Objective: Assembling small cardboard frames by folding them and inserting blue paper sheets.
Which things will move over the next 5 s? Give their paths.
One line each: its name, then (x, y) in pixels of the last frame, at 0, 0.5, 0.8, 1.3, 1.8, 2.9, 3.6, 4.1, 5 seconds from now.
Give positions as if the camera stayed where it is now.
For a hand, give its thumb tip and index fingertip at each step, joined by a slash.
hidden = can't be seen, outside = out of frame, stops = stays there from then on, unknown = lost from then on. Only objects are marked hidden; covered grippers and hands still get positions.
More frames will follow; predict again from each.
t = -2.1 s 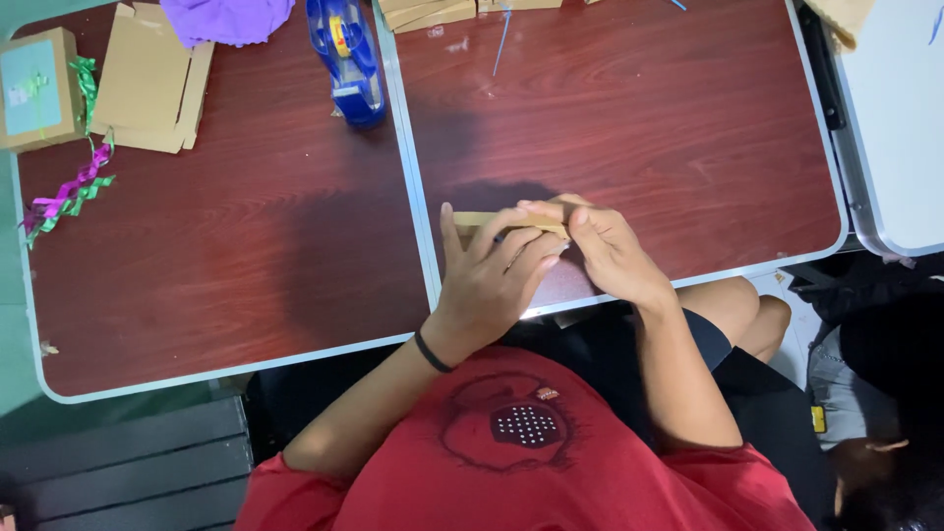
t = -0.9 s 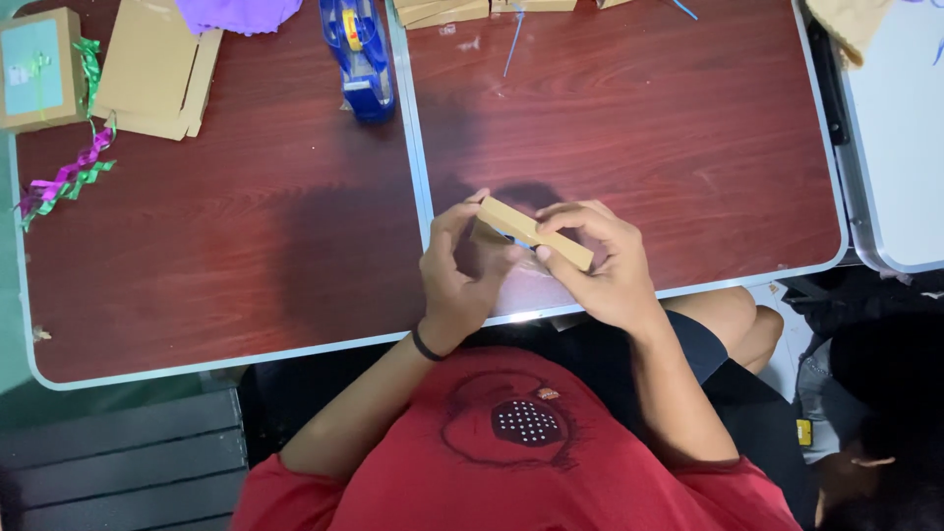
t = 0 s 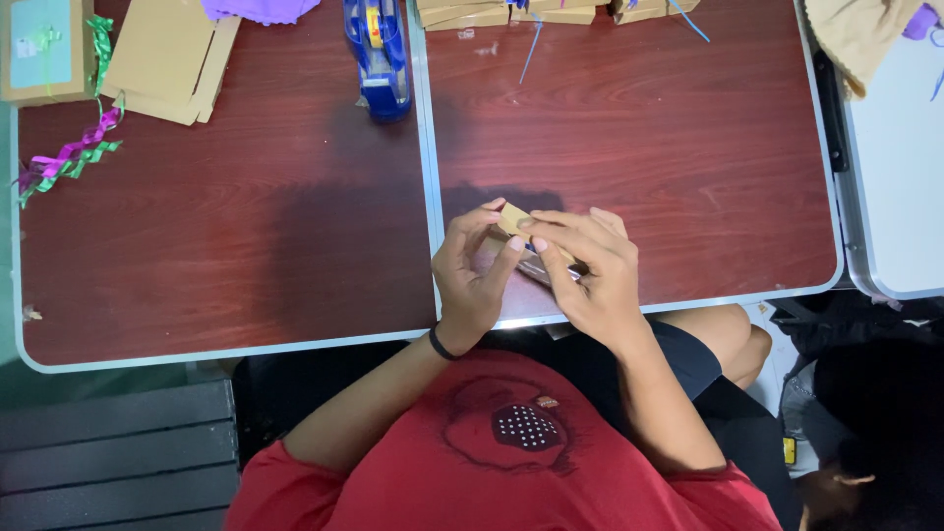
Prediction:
cardboard frame box with blue sheet: (537, 240) (535, 241) (537, 240) (537, 241) (537, 243) (538, 249) (547, 242) (541, 232) (487, 233)
left hand: (520, 237)/(501, 219) (519, 239)/(497, 226) (511, 233)/(499, 223) (510, 232)/(494, 217) (508, 236)/(495, 220) (513, 240)/(517, 232) (513, 234)/(523, 225) (488, 207)/(471, 191) (489, 224)/(474, 173)
right hand: (535, 237)/(522, 233) (534, 238)/(523, 237) (539, 237)/(526, 235) (541, 236)/(528, 234) (537, 238)/(526, 233) (537, 261)/(539, 241) (559, 251)/(565, 227) (532, 270)/(548, 255) (498, 235)/(509, 187)

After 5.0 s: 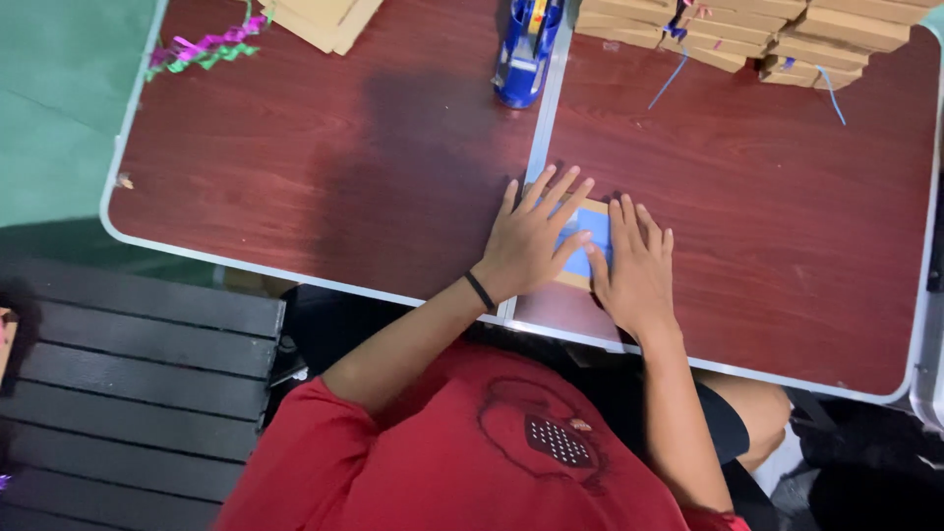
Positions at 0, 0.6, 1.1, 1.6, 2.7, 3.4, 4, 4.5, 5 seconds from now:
cardboard frame box with blue sheet: (581, 242) (567, 232) (565, 230) (571, 233) (622, 156) (629, 136) (633, 132) (645, 114) (647, 114)
left hand: (588, 233)/(592, 181) (578, 232)/(580, 183) (578, 233)/(577, 183) (589, 241)/(580, 181) (577, 132)/(572, 107) (560, 159)/(607, 132) (591, 178)/(603, 165) (518, 58)/(506, 28) (534, 81)/(542, 50)
right hand: (591, 247)/(615, 204) (576, 241)/(596, 195) (573, 240)/(592, 194) (572, 238)/(596, 193) (669, 145)/(698, 131) (674, 145)/(684, 131) (651, 180)/(666, 156) (673, 163)/(686, 130) (675, 161)/(687, 131)

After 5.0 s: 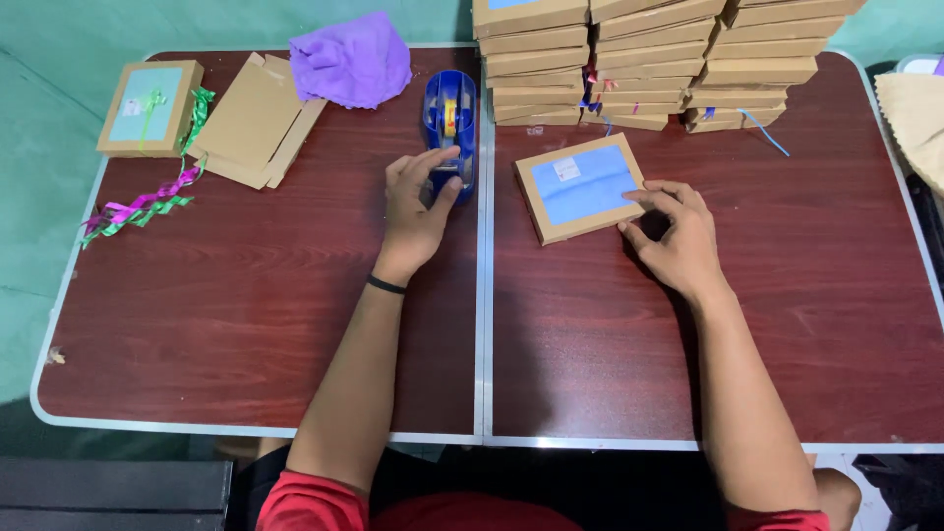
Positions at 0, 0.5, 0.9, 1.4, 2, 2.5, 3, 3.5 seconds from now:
cardboard frame box with blue sheet: (581, 187) (581, 186) (581, 186) (581, 183) (600, 187) (609, 183) stops
piece of clear tape: hidden hidden (443, 179) (446, 181) (514, 214) (556, 245) stops
left hand: (456, 180)/(457, 150) (465, 183)/(453, 167) (445, 187)/(448, 174) (448, 190)/(449, 179) (513, 217)/(508, 182) (545, 245)/(552, 239) (547, 245)/(553, 243) (545, 250)/(558, 243)
right hand: (625, 226)/(628, 195) (624, 228)/(625, 196) (624, 227)/(627, 195) (619, 225)/(626, 191) (646, 216)/(646, 179) (563, 246)/(563, 239) (556, 251)/(556, 241) (561, 249)/(555, 242)

